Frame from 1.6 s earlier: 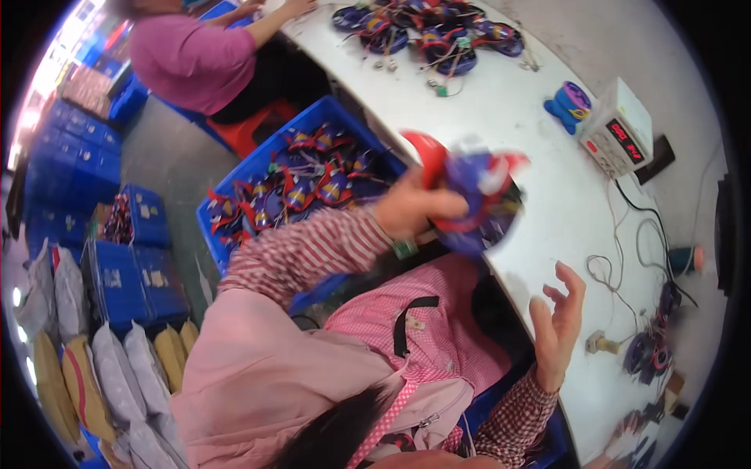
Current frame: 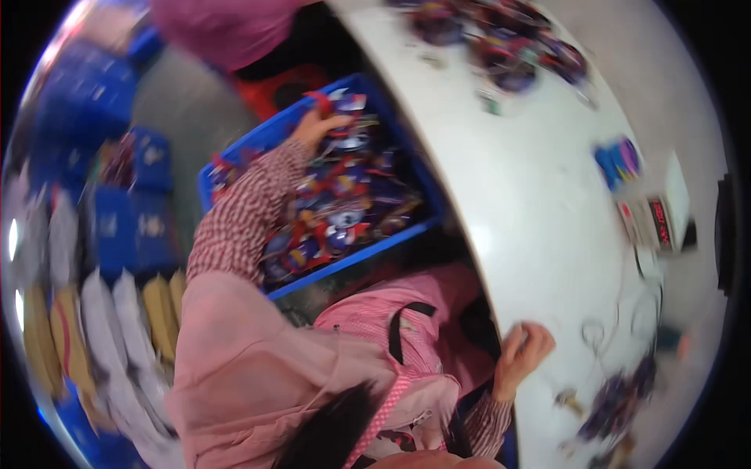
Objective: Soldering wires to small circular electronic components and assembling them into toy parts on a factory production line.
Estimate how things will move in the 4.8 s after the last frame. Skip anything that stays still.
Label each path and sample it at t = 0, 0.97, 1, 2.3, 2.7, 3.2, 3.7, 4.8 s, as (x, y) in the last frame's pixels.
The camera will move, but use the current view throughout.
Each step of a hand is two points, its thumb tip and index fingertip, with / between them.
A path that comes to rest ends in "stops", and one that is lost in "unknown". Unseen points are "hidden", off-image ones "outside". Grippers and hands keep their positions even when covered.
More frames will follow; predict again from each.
purple horned toy head with red collar: hidden (617, 398) (619, 395) (663, 373) (696, 318) (673, 233) (598, 232) (584, 240)
round purple toy base: hidden (599, 388) (602, 385) (609, 376) (641, 409) (541, 409) (468, 365) (454, 350)
left hand: (344, 119)/(339, 101) (604, 384)/(625, 372) (605, 390)/(630, 377) (669, 352)/(681, 352) unknown
right hand: (520, 329)/(524, 325) (597, 399)/(592, 394) (601, 394)/(596, 388) (601, 395)/(597, 392) (624, 429)/(624, 425) (549, 430)/(555, 418) (483, 381)/(486, 365) (473, 359)/(473, 350)

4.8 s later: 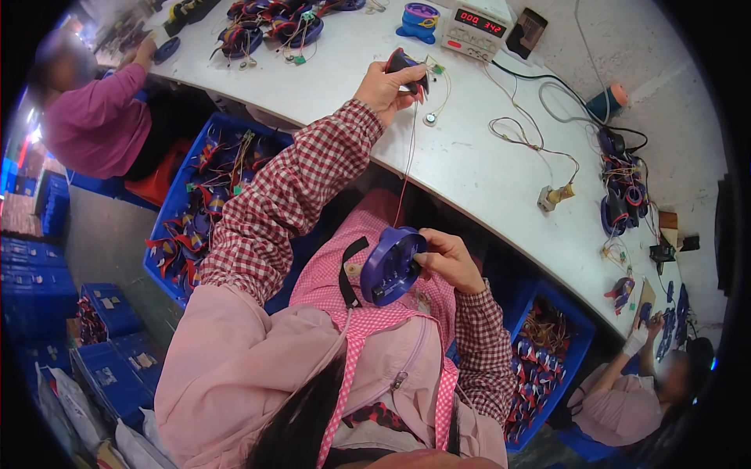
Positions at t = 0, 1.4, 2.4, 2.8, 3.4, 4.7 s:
purple horned toy head with red collar: (408, 73) (405, 81) (360, 126) (378, 96) (410, 92) (419, 85)
round purple toy base: (392, 266) (409, 267) (599, 293) (512, 221) (500, 175) (496, 174)
wired battery test plug with white knob: (555, 197) (555, 197) (555, 197) (555, 197) (555, 197) (508, 168)
left hand: (425, 69)/(407, 68) (422, 83)/(396, 72) (348, 98)/(359, 97) (389, 78)/(393, 78) (423, 71)/(434, 66) (485, 157)/(474, 151)
right hand: (418, 259)/(409, 251) (438, 263)/(432, 252) (598, 299)/(592, 277) (530, 235)/(528, 233) (519, 187)/(519, 186) (506, 170)/(514, 163)

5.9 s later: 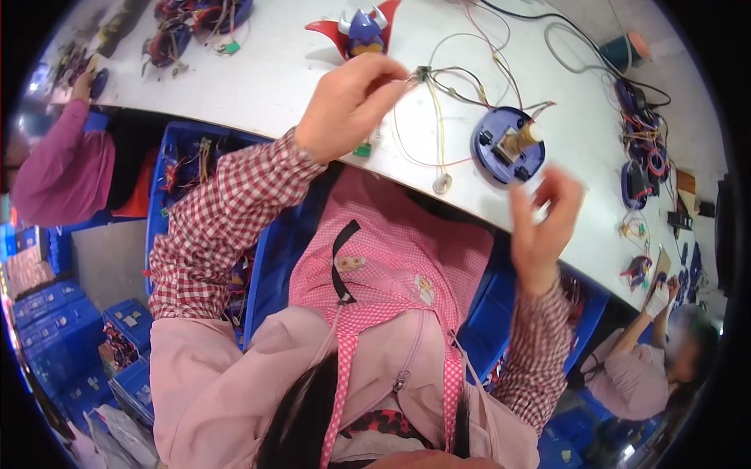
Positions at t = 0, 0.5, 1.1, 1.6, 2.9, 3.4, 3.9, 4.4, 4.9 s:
left hand: (416, 93)/(414, 69) (430, 73)/(416, 64) (364, 141)/(358, 115) (346, 151)/(341, 144) (401, 169)/(409, 162) stops
right hand: (506, 190)/(541, 165) (438, 185)/(454, 169) (458, 178)/(462, 166) (452, 169)/(453, 155) (417, 184)/(421, 174) stops

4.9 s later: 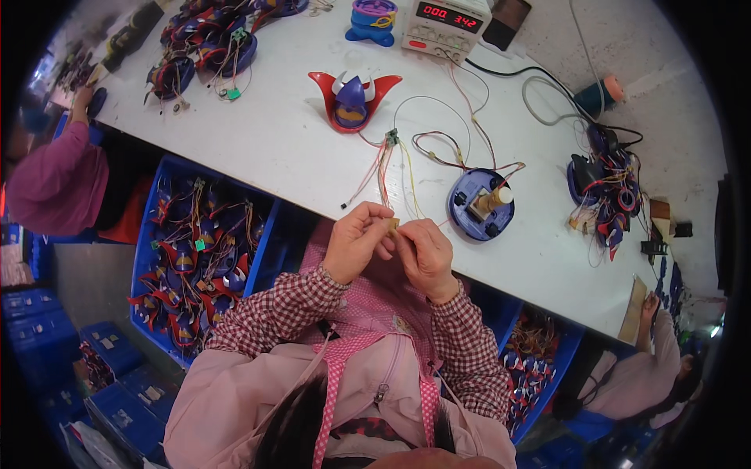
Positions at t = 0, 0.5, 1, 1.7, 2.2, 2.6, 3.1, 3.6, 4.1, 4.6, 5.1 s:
purple horned toy head with red collar: (351, 102) (351, 102) (351, 102) (351, 102) (349, 89) (334, 81) (458, 158) (486, 193) (250, 202) (118, 287) (118, 257)
round purple toy base: (480, 204) (480, 204) (479, 196) (478, 207) (478, 207) (478, 207) (478, 207) (476, 219) (304, 229) (138, 278) (137, 256)
wired battery test plug with white knob: (490, 202) (490, 202) (489, 198) (541, 216) stops
left hand: (386, 221)/(392, 217) (407, 233)/(406, 176) (462, 227)/(477, 161) (358, 149)/(330, 121) (366, 101)/(343, 88) (344, 83)/(341, 71) (453, 170)/(460, 132) (481, 217)/(486, 176) (249, 216)/(272, 154) (111, 293)/(110, 275) (116, 257)/(116, 248)
right hand: (399, 235)/(402, 227) (489, 222)/(515, 205) (477, 192)/(489, 185) (545, 208)/(553, 205) (397, 146)/(393, 136) (397, 128)/(401, 122) (499, 193)/(495, 196) (501, 203)/(513, 186) (359, 191)/(353, 144) (356, 261)/(350, 256) (365, 270)/(363, 270)

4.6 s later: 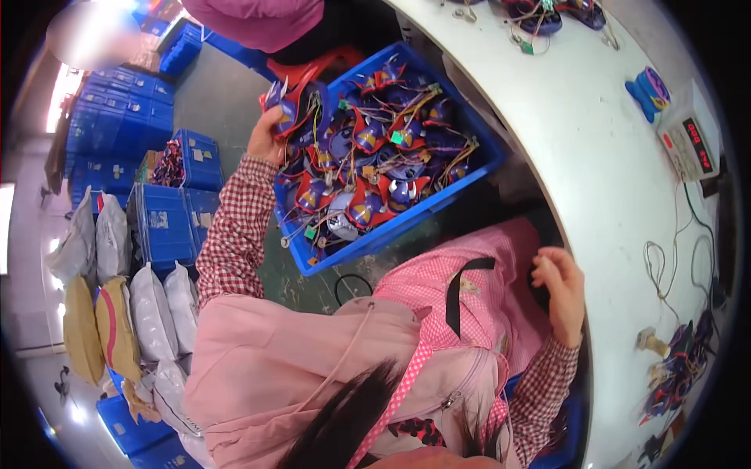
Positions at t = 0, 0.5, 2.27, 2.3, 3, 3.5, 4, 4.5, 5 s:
purple horned toy head with red collar: (291, 108) (303, 85) (568, 7) (568, 8) hidden hidden hidden hidden hidden
round purple toy base: (315, 117) (319, 100) (567, 25) (568, 25) hidden hidden hidden hidden hidden
purple horned toy head with red collar: (682, 339) (682, 339) (682, 339) (682, 339) (682, 339) (685, 341) (698, 333) hidden (686, 262)
round purple toy base: (674, 347) (674, 347) (674, 347) (674, 347) (674, 347) (669, 345) (679, 344) hidden (690, 372)
left hand: (278, 108)/(287, 93) (300, 85)/(302, 79) (573, 6)/outside (573, 5)/outside (625, 69)/(621, 59) (672, 320)/(683, 341) (683, 321)/(696, 336) unknown
right hand: (545, 261)/(539, 253) (528, 272)/(524, 270) (497, 282)/(499, 284) (497, 282)/(499, 284) (529, 360)/(527, 348) (680, 357)/(682, 357) (685, 356)/(683, 358) unknown

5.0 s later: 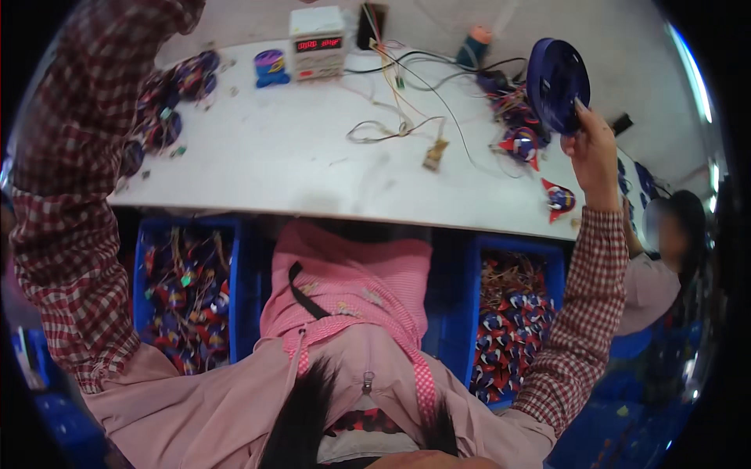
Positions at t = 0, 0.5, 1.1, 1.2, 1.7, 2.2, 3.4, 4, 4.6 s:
purple horned toy head with red collar: (370, 42) (277, 120) (246, 142) (251, 144) (255, 133) stops
round purple toy base: (559, 86) (376, 171) (371, 205) (368, 209) (373, 196) (365, 189) (350, 194) stops
wired battery test plug with white knob: (435, 155) (435, 155) (435, 155) (435, 155) (432, 170) (352, 148) (346, 185) (364, 190) (364, 190)
left hand: outside (266, 135)/(275, 113) (277, 152)/(250, 135) (281, 143)/(253, 122) (319, 122)/(306, 100) (343, 170)/(335, 159) (312, 179)/(311, 163) (282, 196)/(280, 189) (201, 255)/(189, 237)
right hand: (581, 105)/(574, 111) (393, 169)/(395, 180) (396, 200)/(391, 208) (397, 210)/(392, 211) (434, 168)/(441, 158) (377, 172)/(382, 160) (353, 195)/(358, 183) (289, 288)/(297, 265) (262, 271)/(259, 263)

